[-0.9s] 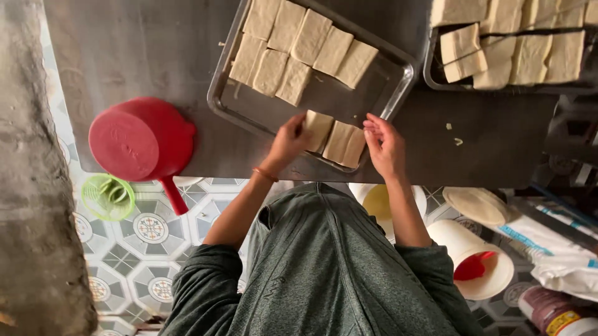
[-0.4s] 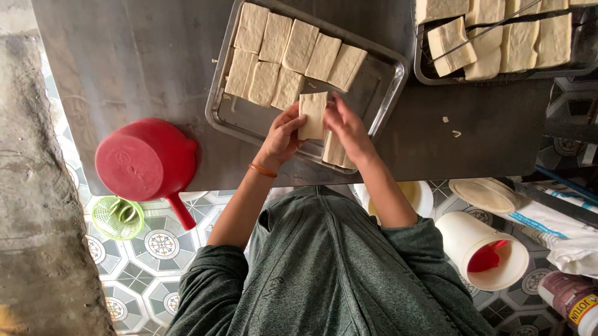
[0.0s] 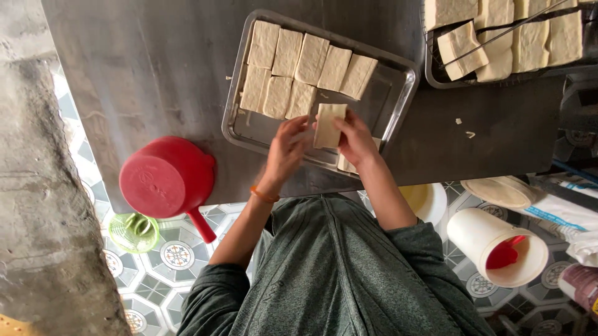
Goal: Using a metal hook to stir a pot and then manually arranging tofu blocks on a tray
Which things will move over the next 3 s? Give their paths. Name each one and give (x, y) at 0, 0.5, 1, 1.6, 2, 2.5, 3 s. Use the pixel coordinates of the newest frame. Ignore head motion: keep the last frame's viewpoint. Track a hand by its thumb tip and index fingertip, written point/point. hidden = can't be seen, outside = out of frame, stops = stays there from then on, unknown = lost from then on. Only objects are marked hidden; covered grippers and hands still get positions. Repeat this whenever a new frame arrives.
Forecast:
smooth tofu block: (329, 125) (322, 114) stops
pale tofu block: (345, 161) (345, 161) (355, 149) (342, 156) (343, 159) (353, 151) (366, 134)
pale tofu block: (375, 147) (375, 147) (374, 153) (385, 150) (385, 95) (382, 85) (382, 85)
left hand: (309, 139)/(306, 117) (318, 146)/(323, 129) (356, 167)/(348, 125) (334, 163)/(333, 130) (339, 160)/(332, 134) (352, 156)/(341, 125) (321, 132)/(323, 101)
right hand: (332, 117)/(335, 105) (370, 127)/(382, 107) (359, 160)/(371, 133) (379, 157)/(389, 128) (381, 93)/(398, 73) (368, 133)/(353, 124) (375, 128)/(366, 114)

